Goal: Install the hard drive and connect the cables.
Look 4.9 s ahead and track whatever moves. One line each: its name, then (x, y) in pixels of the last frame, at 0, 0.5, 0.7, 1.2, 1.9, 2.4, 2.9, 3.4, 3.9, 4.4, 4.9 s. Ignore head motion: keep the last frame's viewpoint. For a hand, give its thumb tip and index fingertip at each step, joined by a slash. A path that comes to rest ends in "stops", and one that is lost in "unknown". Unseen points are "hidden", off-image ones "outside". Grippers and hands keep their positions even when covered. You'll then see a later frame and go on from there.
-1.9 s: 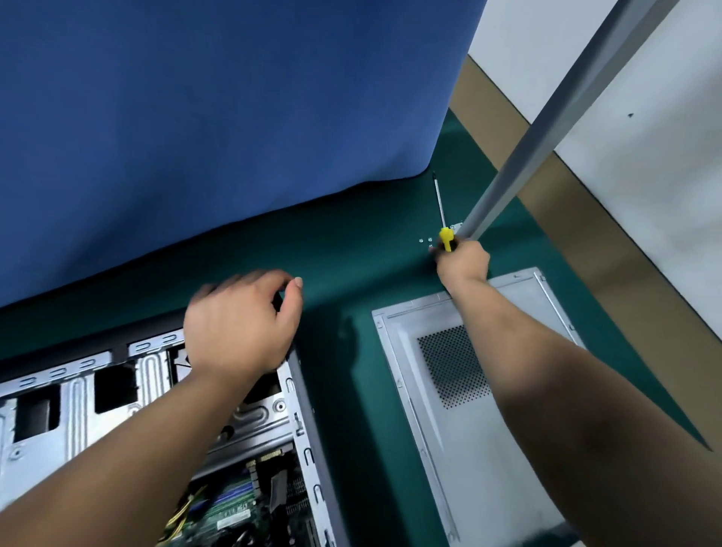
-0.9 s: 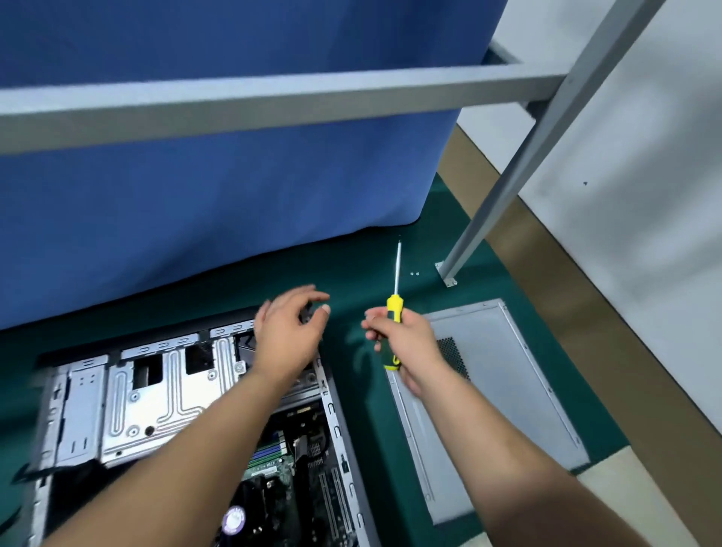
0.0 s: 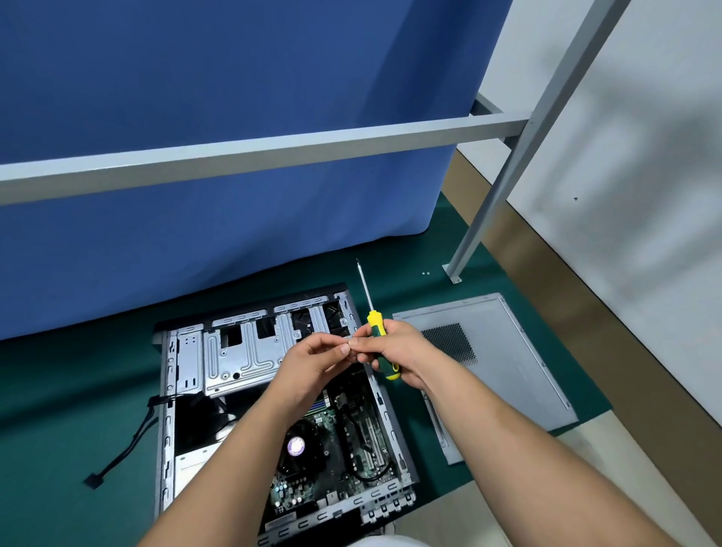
yellow and green screwdriver: (375, 319) (352, 343) (356, 324) (372, 330) (370, 331) (374, 329) (397, 298) (360, 285) (353, 286) (350, 289) (348, 291)
small silver screw: (347, 343) (304, 334) (306, 336) (306, 344) (307, 345) (314, 343) (343, 317) (345, 319) (344, 319) (343, 321) hidden
left hand: (346, 348)/(346, 345) (302, 335)/(302, 329) (305, 340)/(304, 336) (308, 352)/(319, 345) (309, 353)/(318, 348) (316, 350)/(320, 347) (337, 357)/(336, 332) (330, 368)/(336, 330) (330, 369)/(335, 331) (334, 370)/(336, 332) (356, 307)/(344, 305)
right hand: (348, 341)/(354, 338) (353, 351)/(355, 340) (377, 319)/(385, 308) (398, 316)/(407, 310) (396, 319)/(405, 308) (394, 326)/(410, 309) (419, 290)/(441, 272) (365, 275)/(368, 239) (357, 276)/(357, 240) (351, 280)/(349, 247) (341, 257)/(366, 265)

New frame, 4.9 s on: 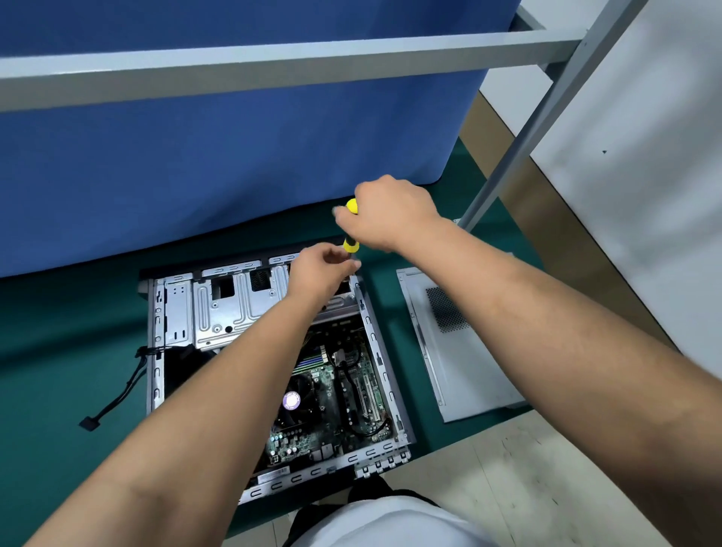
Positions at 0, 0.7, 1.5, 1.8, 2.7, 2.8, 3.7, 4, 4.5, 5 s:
yellow and green screwdriver: (351, 245) (363, 240) (356, 238) (361, 239) (361, 240) (364, 241) (425, 339) (418, 344) (406, 335) (406, 335)
left hand: (359, 262)/(347, 260) (363, 258)/(348, 260) (346, 263)/(352, 262) (360, 262)/(349, 257) (354, 262)/(338, 266) (356, 260)/(343, 263) (315, 325)/(317, 294) (312, 340)/(316, 297) (353, 397)/(366, 375) (354, 369)/(360, 371)
right hand: (344, 205)/(373, 216) (328, 216)/(369, 213) (359, 224)/(329, 207) (337, 202)/(377, 207) (349, 223)/(343, 215) (347, 222)/(343, 214) (420, 360)/(422, 355) (408, 364)/(419, 355) (388, 360)/(384, 339) (360, 341)/(353, 334)

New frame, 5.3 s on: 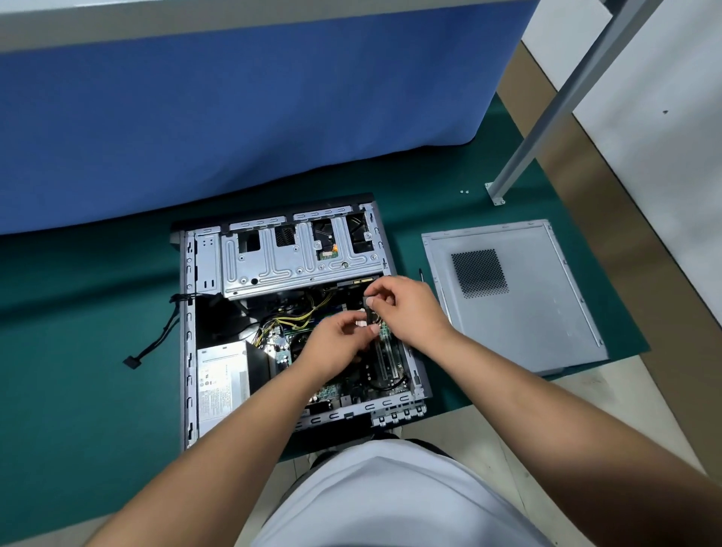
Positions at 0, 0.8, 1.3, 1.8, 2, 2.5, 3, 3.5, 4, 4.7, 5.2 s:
black SATA data cable: (373, 359) (368, 358) (369, 357) (370, 357) (369, 356) (370, 358) (370, 358) (369, 355) (368, 356) (357, 354) (357, 354)
black SATA power cable: (165, 333) (165, 333) (165, 333) (165, 333) (165, 333) (165, 333) (165, 333) (165, 333) (165, 333) (165, 333) (114, 271)
left hand: (372, 321)/(373, 319) (360, 292)/(360, 293) (362, 293)/(360, 290) (357, 290)/(359, 292) (357, 289)/(359, 292) (358, 287)/(366, 307) (360, 291)/(367, 296) (359, 291)/(365, 293) (360, 289)/(367, 298) (236, 295)/(236, 291) (183, 293)/(186, 291)
right hand: (369, 299)/(365, 295) (375, 264)/(379, 231) (375, 264)/(377, 231) (376, 265)/(378, 232) (376, 265)/(378, 232) (377, 265)/(379, 231) (376, 264)/(378, 231) (376, 264)/(378, 231) (376, 265)/(378, 231) (377, 265)/(378, 233) (370, 265)/(372, 238)

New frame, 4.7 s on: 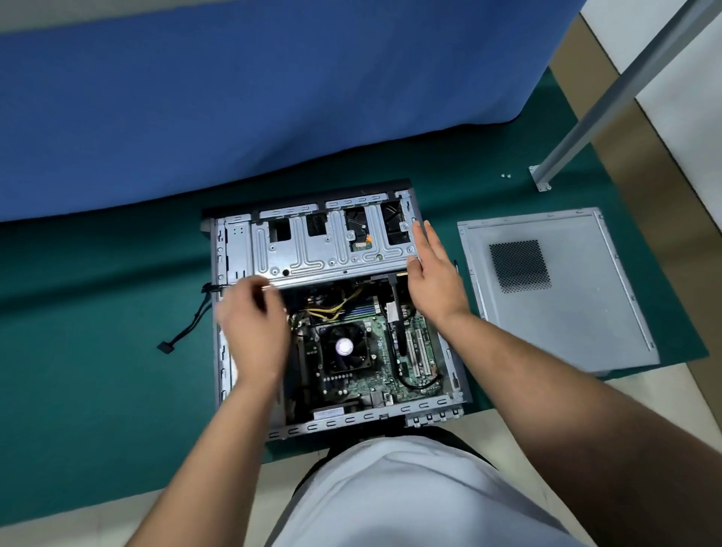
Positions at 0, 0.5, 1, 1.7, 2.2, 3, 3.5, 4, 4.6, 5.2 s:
black SATA power cable: (195, 321) (167, 260) (297, 233) (408, 273) (431, 327) (428, 364) (421, 362) (420, 346) (420, 351) (412, 333)
left hand: (268, 289)/(268, 284) (215, 285)/(217, 282) (298, 320)/(299, 304) (336, 344)/(323, 347) (332, 375)/(309, 367) (319, 338)/(333, 313) (392, 326)/(399, 325) (407, 320)/(413, 325) (405, 307)/(410, 316) (400, 291)/(381, 248)
right hand: (414, 259)/(416, 223) (406, 259)/(409, 229) (268, 249)/(276, 257) (436, 205)/(424, 221) (455, 257)/(441, 269) (413, 325)/(403, 313) (414, 322)/(416, 315) (429, 330)/(417, 317) (420, 316)/(421, 325) (413, 291)/(411, 302)

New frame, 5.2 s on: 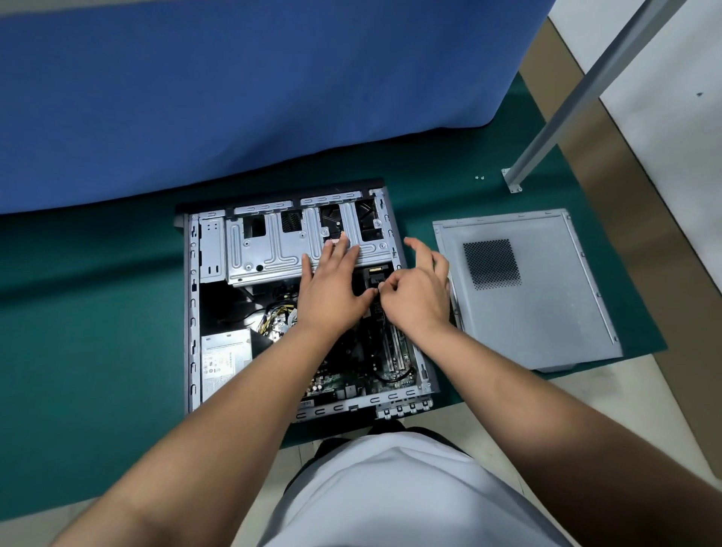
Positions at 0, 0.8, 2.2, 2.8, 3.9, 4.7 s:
left hand: (372, 286)/(354, 245) (373, 276)/(353, 251) (370, 277)/(353, 252) (341, 279)/(346, 252) (384, 270)/(388, 252) (486, 323)/(479, 310)
right hand: (385, 286)/(382, 297) (381, 281)/(384, 288) (392, 276)/(395, 271) (383, 281)/(392, 274) (430, 292)/(437, 268) (585, 317)/(611, 318)

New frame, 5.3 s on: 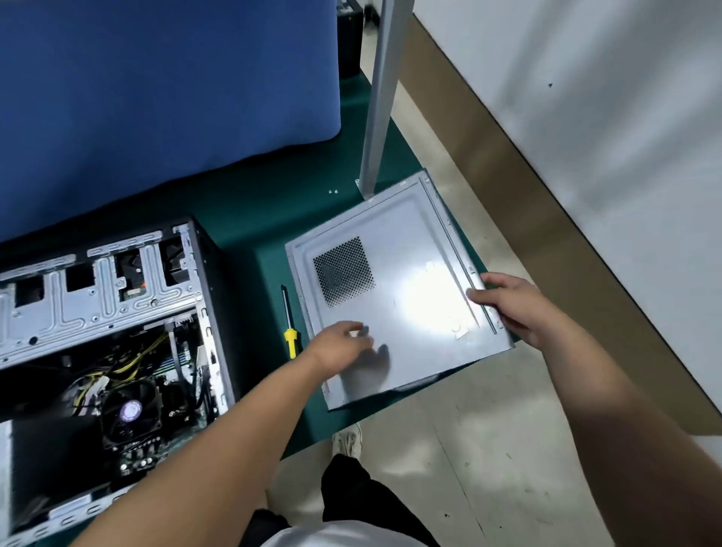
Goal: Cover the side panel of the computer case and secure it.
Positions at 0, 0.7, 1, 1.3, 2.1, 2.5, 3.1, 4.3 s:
vented computer case side panel: (395, 293) (190, 328) (179, 366) (76, 384) (48, 410) (50, 408) (55, 398) (15, 422)
left hand: (374, 331)/(366, 316) (163, 318)/(178, 299) (29, 373)/(44, 354) outside outside outside outside outside
right hand: (463, 286)/(467, 279) (223, 363)/(239, 342) (288, 331)/(317, 327) (234, 324)/(250, 313) (198, 347)/(215, 342) (143, 363)/(174, 312) (143, 353)/(178, 304) (203, 474)/(198, 420)

